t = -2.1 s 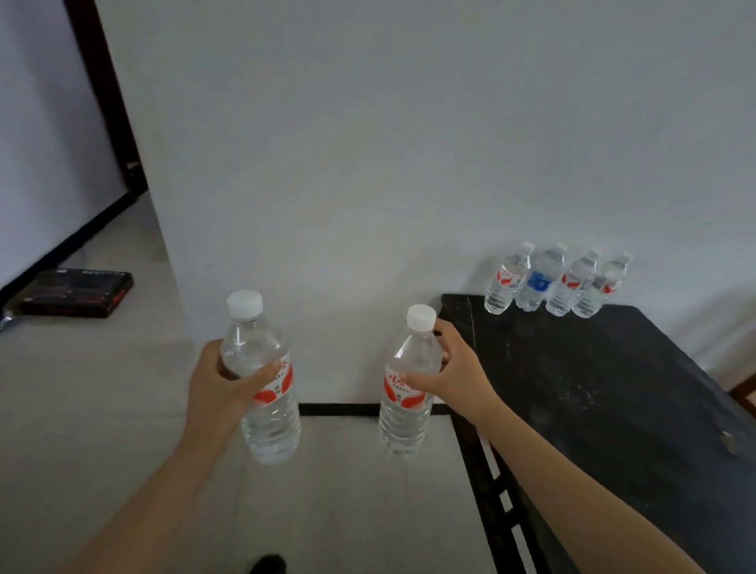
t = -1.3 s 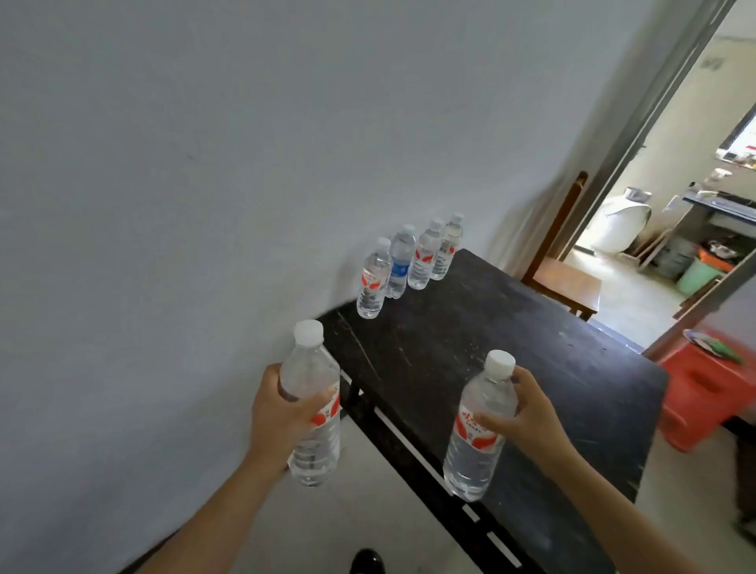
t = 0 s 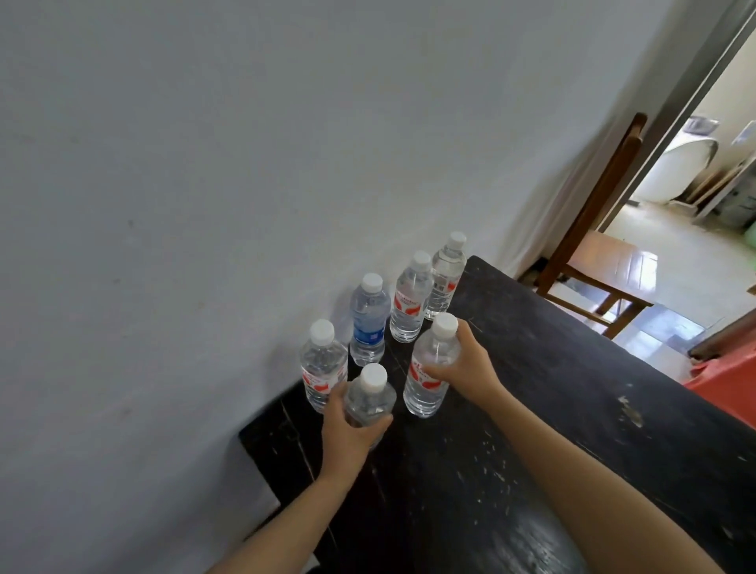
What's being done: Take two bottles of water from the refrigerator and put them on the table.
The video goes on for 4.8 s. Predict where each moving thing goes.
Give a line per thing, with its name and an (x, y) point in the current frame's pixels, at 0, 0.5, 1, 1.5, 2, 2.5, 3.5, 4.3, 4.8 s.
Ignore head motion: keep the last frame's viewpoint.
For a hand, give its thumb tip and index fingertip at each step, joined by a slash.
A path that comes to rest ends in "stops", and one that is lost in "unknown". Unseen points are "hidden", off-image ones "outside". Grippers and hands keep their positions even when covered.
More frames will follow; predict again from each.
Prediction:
clear water bottle with red and white label: (431, 367) (411, 358) (411, 364) (411, 364) (411, 364) (411, 364) hidden hidden hidden
left hand: (393, 418)/(363, 378) (391, 418)/(358, 380) (391, 427)/(346, 377) (310, 456)/(276, 420) (300, 454)/(295, 409) outside unknown
right hand: (419, 360)/(437, 320) (400, 357)/(412, 315) (412, 393)/(440, 330) (448, 454)/(475, 389) (494, 571)/(552, 500) outside unknown

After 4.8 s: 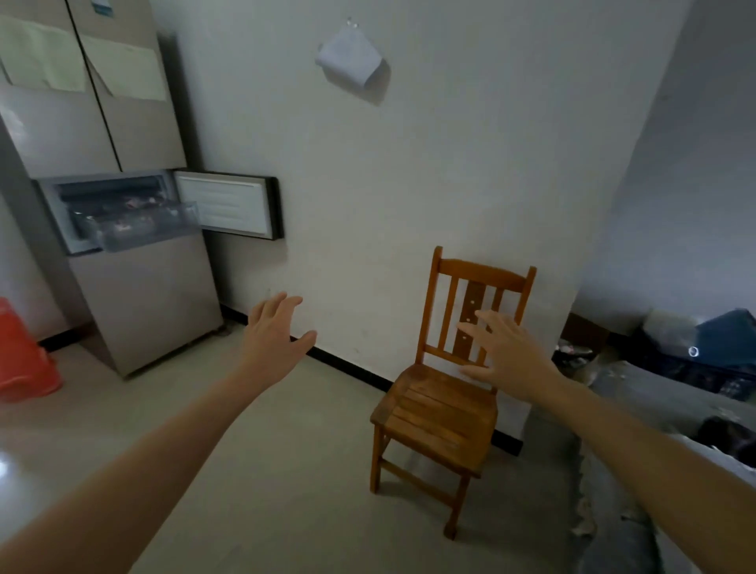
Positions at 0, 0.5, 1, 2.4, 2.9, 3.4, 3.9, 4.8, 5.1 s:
left hand: (312, 328)/(296, 292) (278, 315)/(258, 291) (206, 272)/(186, 257) (166, 216)/(151, 210) (157, 227)/(144, 223) (154, 207)/(141, 209) (116, 202)/(108, 207) (114, 214)/(113, 221) (112, 207)/(106, 219)
right hand: (454, 362)/(456, 316) (398, 308)/(392, 281) (299, 269)/(290, 248) (222, 212)/(213, 201) (204, 210)/(198, 202) (185, 205)/(180, 198) (153, 200)/(148, 195) (144, 218)/(131, 217) (130, 215)/(126, 222)

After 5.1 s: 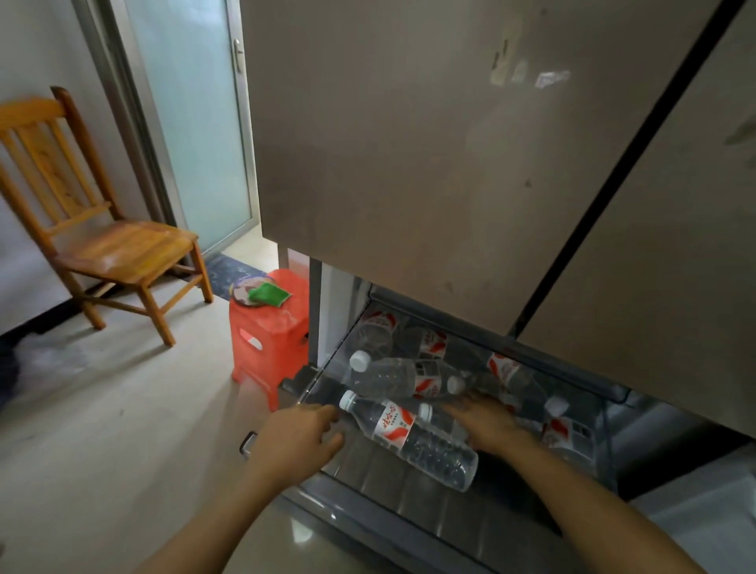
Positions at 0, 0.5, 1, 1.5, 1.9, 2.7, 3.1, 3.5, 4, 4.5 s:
clear ribbed water bottle with red barcode label: (411, 438) (408, 445) (403, 450) (404, 455) (384, 438) (417, 440) (417, 437) (399, 386) (144, 405) outside
clear water bottle with red barcode label: (465, 423) (486, 432) (526, 496) (527, 497) (525, 496) (526, 496) (526, 499) (531, 468) (328, 435) outside
left hand: (338, 429)/(342, 407) (358, 416)/(354, 416) (375, 442)/(404, 410) (373, 453)/(393, 414) (378, 434)/(413, 389) (432, 471)/(430, 414) (431, 467)/(428, 411) (417, 397)/(397, 350) (123, 362)/(131, 348) outside
right hand: (426, 420)/(430, 398) (475, 441)/(462, 395) (513, 510)/(565, 446) (509, 500)/(569, 441) (502, 503)/(554, 439) (501, 502)/(561, 439) (507, 505)/(550, 454) (515, 458)/(585, 375) (314, 413)/(347, 318) outside/(143, 502)

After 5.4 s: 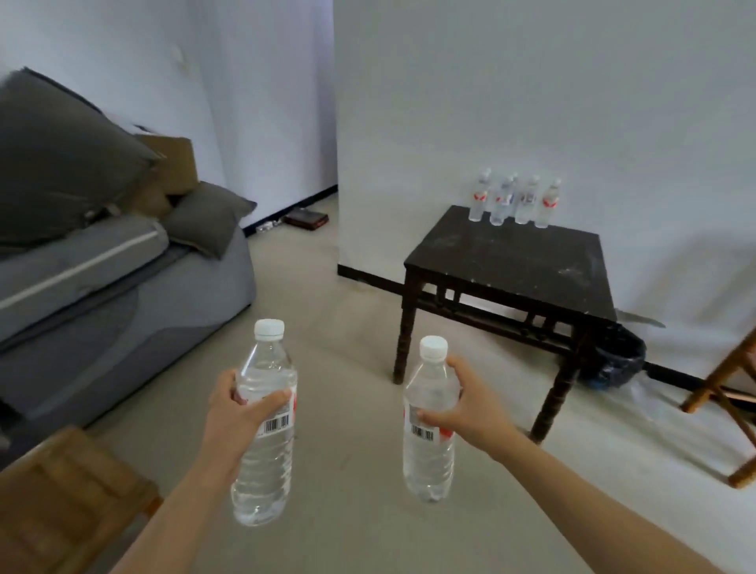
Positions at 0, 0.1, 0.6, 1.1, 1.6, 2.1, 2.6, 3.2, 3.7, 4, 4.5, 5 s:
clear ribbed water bottle with red barcode label: (265, 426) (244, 419) (242, 338) (222, 275) (207, 218) (283, 195) (319, 176) (362, 165) (403, 172) (438, 171) (473, 192) (516, 195)
clear water bottle with red barcode label: (430, 420) (402, 403) (361, 321) (314, 258) (289, 214) (339, 207) (360, 188) (389, 178) (422, 196) (458, 197) (486, 204) (522, 203)
left hand: (296, 392)/(266, 377) (267, 385)/(242, 370) (260, 314)/(240, 304) (231, 255)/(215, 250) (217, 203)/(206, 198) (292, 186)/(285, 182) (327, 168)/(322, 164) (369, 160)/(368, 157) (411, 171)/(414, 167) (446, 172)/(450, 165) (480, 192)/(486, 188) (519, 199)/(521, 194)
right hand: (410, 410)/(428, 358) (383, 395)/(397, 345) (347, 313)/(357, 283) (306, 251)/(313, 232) (284, 209)/(299, 195) (335, 201)/(354, 194) (356, 184)/(374, 178) (389, 174)/(405, 172) (424, 191)/(441, 190) (458, 193)/(479, 190) (487, 199)/(508, 199) (522, 199)/(543, 199)

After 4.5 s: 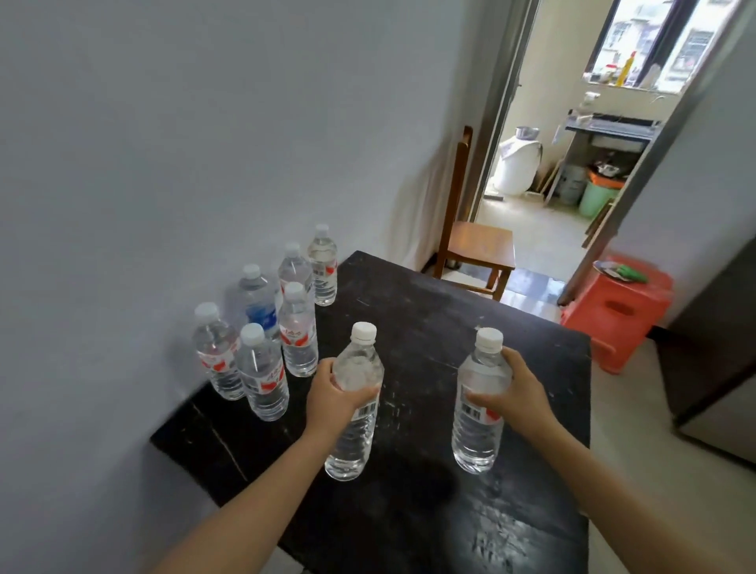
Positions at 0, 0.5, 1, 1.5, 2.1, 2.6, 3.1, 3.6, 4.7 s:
clear ribbed water bottle with red barcode label: (353, 402) (356, 307) (329, 299) (325, 292) (323, 298) (323, 298) (323, 298) (323, 298) hidden
clear water bottle with red barcode label: (481, 402) (446, 322) (373, 280) (348, 277) (347, 281) (347, 281) (347, 281) (347, 281) hidden
left hand: (381, 387)/(351, 362) (378, 309)/(350, 296) (350, 294)/(321, 286) (344, 292)/(317, 277) (367, 328)/(340, 327) (350, 368)/(328, 338) (333, 367)/(336, 323) (379, 441)/(399, 374) unknown
right hand: (461, 391)/(490, 349) (431, 315)/(460, 287) (364, 280)/(382, 255) (338, 286)/(354, 259) (384, 327)/(392, 284) (430, 398)/(440, 351) (453, 448)/(489, 402) outside unknown

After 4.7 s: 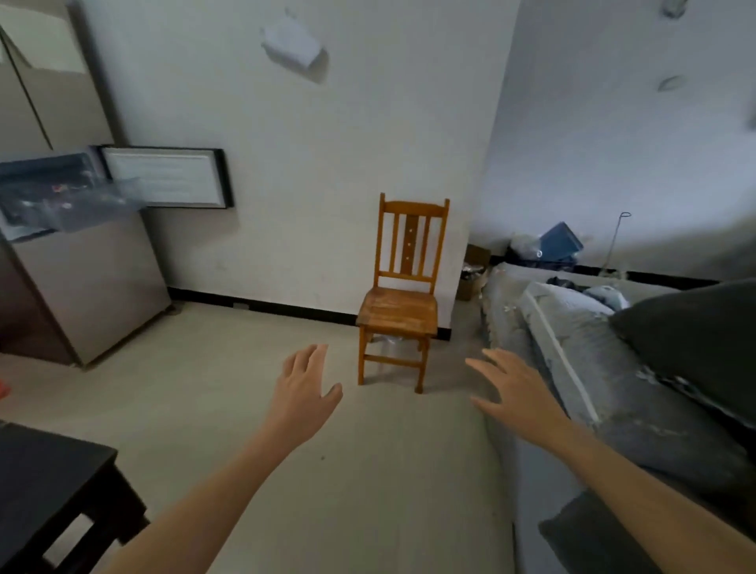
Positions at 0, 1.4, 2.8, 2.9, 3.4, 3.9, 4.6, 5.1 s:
left hand: (339, 375)/(321, 335) (382, 237)/(367, 220) (253, 225)/(232, 215) (245, 226)/(224, 217) (206, 197)/(186, 187) (160, 204)/(140, 197) (121, 200)/(103, 195) (95, 180)/(77, 173)
right hand: (465, 390)/(462, 349) (446, 242)/(441, 225) (310, 221)/(298, 209) (300, 220)/(288, 208) (247, 186)/(237, 175) (209, 189)/(198, 179) (170, 185)/(164, 179) (137, 170)/(131, 163)

